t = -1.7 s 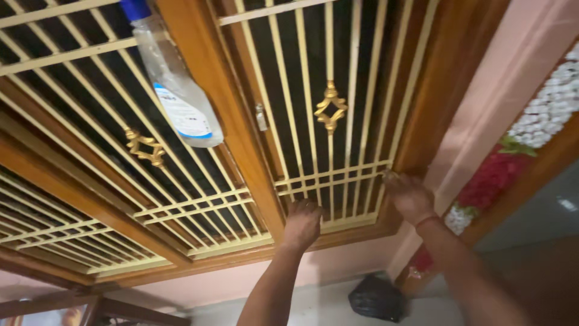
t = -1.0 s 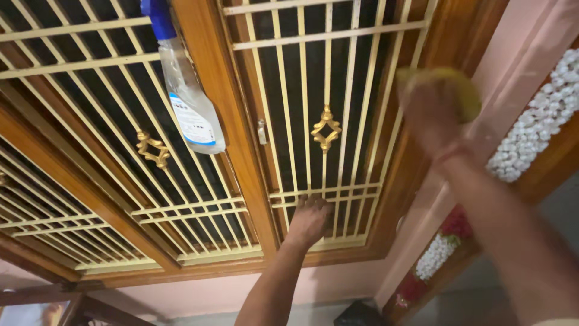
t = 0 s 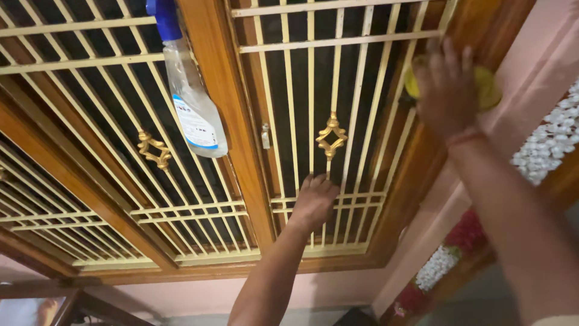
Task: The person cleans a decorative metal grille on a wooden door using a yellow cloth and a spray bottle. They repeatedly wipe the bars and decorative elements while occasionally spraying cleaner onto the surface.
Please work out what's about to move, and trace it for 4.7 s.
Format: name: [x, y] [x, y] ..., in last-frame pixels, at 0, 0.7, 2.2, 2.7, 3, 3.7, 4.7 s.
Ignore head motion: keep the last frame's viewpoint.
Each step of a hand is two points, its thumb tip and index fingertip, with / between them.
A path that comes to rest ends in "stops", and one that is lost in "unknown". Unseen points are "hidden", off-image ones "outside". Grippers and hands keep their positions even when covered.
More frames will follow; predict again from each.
yellow cloth: [452, 87] [414, 198] [378, 204] [299, 210] [275, 212] [370, 203] [360, 211]
left hand: [328, 199]/[336, 191] [316, 250]/[325, 246] [293, 254]/[299, 247] [266, 254]/[271, 247] [260, 244]/[262, 225] [298, 242]/[308, 231] [316, 232]/[316, 221]
right hand: [422, 79]/[420, 65] [385, 201]/[379, 190] [380, 214]/[379, 195] [297, 218]/[291, 209] [273, 225]/[269, 214] [373, 213]/[369, 195] [372, 212]/[365, 199]

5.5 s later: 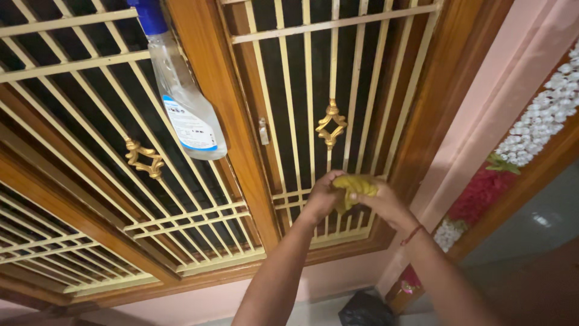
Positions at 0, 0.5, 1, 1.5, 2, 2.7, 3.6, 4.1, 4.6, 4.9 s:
yellow cloth: [355, 189] [404, 39] [372, 171] [402, 25] [362, 152] [376, 35] [331, 45] [309, 68] [315, 134] [309, 192]
left hand: [348, 190]/[350, 177] [326, 171]/[329, 165] [323, 168]/[326, 152] [317, 141]/[314, 112] [321, 156]/[314, 125] [308, 147]/[308, 117] [293, 149]/[298, 120] [289, 143]/[285, 116] [292, 162]/[283, 134] [290, 169]/[283, 143]
right hand: [353, 197]/[353, 178] [382, 57]/[400, 15] [376, 188]/[361, 167] [372, 46]/[366, 18] [358, 172]/[344, 155] [374, 54]/[362, 32] [327, 66]/[306, 43] [306, 84]/[295, 63] [297, 156]/[293, 140] [298, 205]/[283, 194]

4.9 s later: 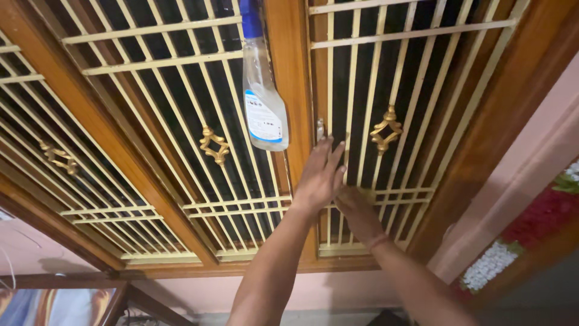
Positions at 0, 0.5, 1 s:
yellow cloth: [355, 194] [359, 56] [349, 171]
left hand: [343, 168]/[341, 142] [338, 169]/[332, 144] [341, 181]/[337, 159]
right hand: [342, 205]/[329, 192] [346, 74]/[333, 52] [335, 187]/[332, 172]

